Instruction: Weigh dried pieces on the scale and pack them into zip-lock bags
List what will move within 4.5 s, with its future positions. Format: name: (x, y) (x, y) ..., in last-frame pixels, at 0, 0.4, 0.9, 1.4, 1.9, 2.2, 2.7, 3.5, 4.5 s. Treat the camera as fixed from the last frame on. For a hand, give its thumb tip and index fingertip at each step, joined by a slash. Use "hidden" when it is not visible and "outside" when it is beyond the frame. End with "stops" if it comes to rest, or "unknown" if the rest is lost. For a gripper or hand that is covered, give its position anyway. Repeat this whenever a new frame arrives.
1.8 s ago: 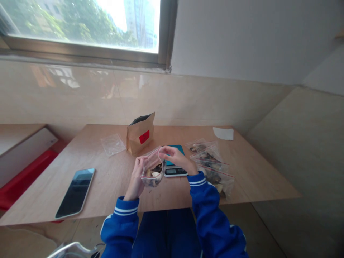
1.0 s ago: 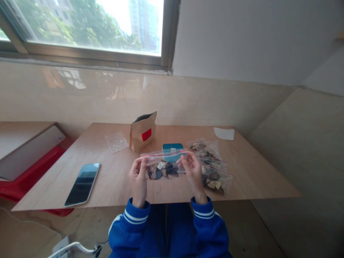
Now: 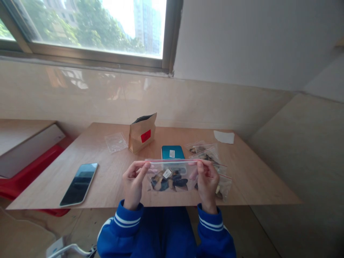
left hand: (148, 164)/(148, 165) (151, 162)/(153, 165) (146, 163)/(146, 166) (153, 166)/(154, 165) (152, 166)/(152, 167) (153, 168)/(155, 167) (157, 169)/(158, 171) (161, 170)/(161, 170) (160, 166)/(167, 172)
right hand: (198, 161)/(195, 162) (185, 160)/(184, 156) (186, 164)/(185, 166) (186, 162)/(185, 160) (182, 165)/(183, 169) (183, 162)/(181, 164) (176, 166)/(176, 169) (171, 169)/(172, 172) (182, 168)/(176, 172)

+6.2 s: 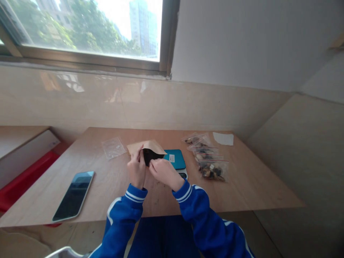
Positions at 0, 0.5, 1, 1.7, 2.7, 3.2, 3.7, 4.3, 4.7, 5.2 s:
brown paper pouch with red label: (146, 150) (151, 155) (148, 151) (147, 144) (150, 144) (147, 147) stops
bunch of brown dried pieces: hidden hidden hidden (171, 150) (166, 161) stops
left hand: (142, 152)/(143, 145) (152, 171)/(155, 160) (143, 150)/(145, 144) (139, 134)/(142, 132) (144, 143)/(146, 138) (151, 154)/(152, 145) (145, 146)/(145, 140) (143, 145)/(145, 140) (143, 148)/(145, 143) (143, 149)/(145, 144)
right hand: (150, 162)/(150, 167) (139, 168)/(137, 163) (150, 155)/(143, 154) (172, 151)/(169, 147) (150, 149)/(146, 152) unknown

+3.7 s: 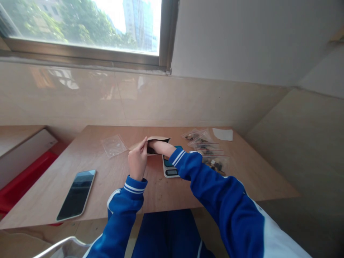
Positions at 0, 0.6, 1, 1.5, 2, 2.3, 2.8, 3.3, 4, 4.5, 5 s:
bunch of brown dried pieces: hidden (157, 150) (158, 152) (159, 145) (174, 148) (174, 147) (175, 152) (175, 152) hidden hidden hidden
left hand: (147, 143)/(147, 138) (145, 142)/(146, 138) (146, 145)/(147, 140) (145, 147)/(146, 141) (141, 139)/(143, 134) (142, 140)/(143, 135) (143, 141)/(144, 137) (143, 141)/(144, 137) (148, 144)/(148, 139) (153, 149)/(153, 142) (144, 141)/(145, 137)
right hand: (141, 148)/(140, 146) (157, 154)/(150, 154) (161, 156)/(151, 155) (159, 148)/(151, 143) (172, 146)/(170, 142) (174, 147)/(172, 143) (171, 170)/(171, 166) (171, 175)/(170, 172) (164, 147)/(156, 149) unknown

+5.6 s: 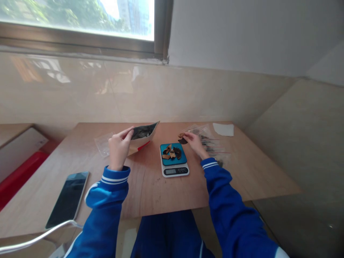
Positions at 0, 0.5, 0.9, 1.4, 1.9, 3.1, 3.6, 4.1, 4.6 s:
clear zip-lock bag: (103, 145) (103, 145) (103, 145) (103, 145) (103, 145) (163, 161) (158, 170) (154, 172) (153, 168)
bunch of dark dried pieces: (182, 138) (178, 146) (177, 150) hidden hidden hidden hidden hidden hidden
left hand: (133, 131)/(135, 128) (132, 131)/(134, 128) (134, 128)/(134, 129) (130, 135)/(121, 128) (119, 138)/(114, 130) (157, 191)/(163, 181) (145, 181)/(144, 170) (144, 174)/(139, 159) (147, 171)/(147, 162)
right hand: (182, 134)/(181, 133) (180, 143)/(178, 142) (186, 150)/(182, 148) (188, 156)/(182, 153) (196, 162)/(192, 146) (173, 175)/(169, 174) (167, 170)/(167, 173) (172, 160)/(171, 146) (176, 154)/(173, 145)

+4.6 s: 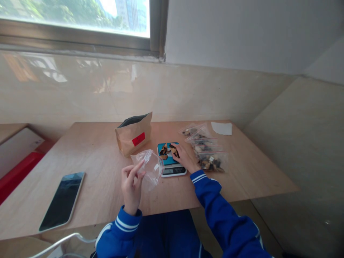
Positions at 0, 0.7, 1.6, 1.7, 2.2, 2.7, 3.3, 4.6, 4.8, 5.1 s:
clear zip-lock bag: (148, 168) (155, 159) (146, 162) (147, 161) (148, 163) (149, 163) (147, 162) (140, 171) stops
bunch of brown dried pieces: (169, 151) (162, 148) (146, 167) (146, 167) (147, 169) (148, 169) (147, 167) (140, 175) (139, 176) (141, 178)
left hand: (143, 171)/(142, 162) (149, 158)/(145, 149) (136, 160)/(132, 151) (136, 160)/(132, 151) (136, 160)/(133, 152) (138, 159)/(135, 152) (136, 155)/(134, 147) (123, 164)/(126, 155) (120, 167)/(123, 157) (122, 168)/(125, 157)
right hand: (173, 153)/(170, 145) (159, 150)/(154, 141) (161, 157)/(157, 145) (162, 160)/(158, 149) (166, 156)/(162, 153) (169, 143)/(168, 138) (155, 148)/(149, 139) (178, 153)/(176, 150) (178, 155)/(177, 153) (154, 156)/(150, 147)

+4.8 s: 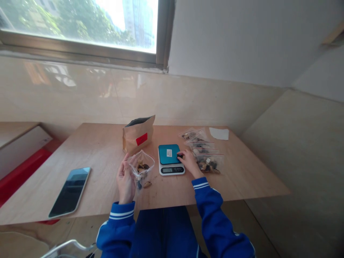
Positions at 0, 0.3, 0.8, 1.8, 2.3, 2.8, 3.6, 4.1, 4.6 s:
clear zip-lock bag: (141, 169) (143, 171) (132, 172) (146, 184) (164, 177) (167, 181) (168, 188) (170, 177) (170, 183)
bunch of brown dried pieces: (142, 171) (143, 172) (133, 175) (147, 187) (164, 184) (166, 186) (165, 193) (168, 183) (167, 188)
left hand: (126, 162)/(128, 154) (127, 162)/(129, 154) (115, 166)/(118, 158) (134, 167)/(141, 157) (149, 172)/(149, 163) (147, 172)/(147, 166) (143, 180)/(143, 180) (149, 175)/(149, 171) (153, 179)/(153, 177)
right hand: (178, 156)/(176, 154) (156, 152)/(153, 144) (146, 184)/(147, 183) (156, 172)/(153, 164) (180, 168)/(178, 168) (191, 168)/(188, 168) (194, 171)/(190, 171) (193, 169)/(190, 165) (189, 169)/(183, 169)

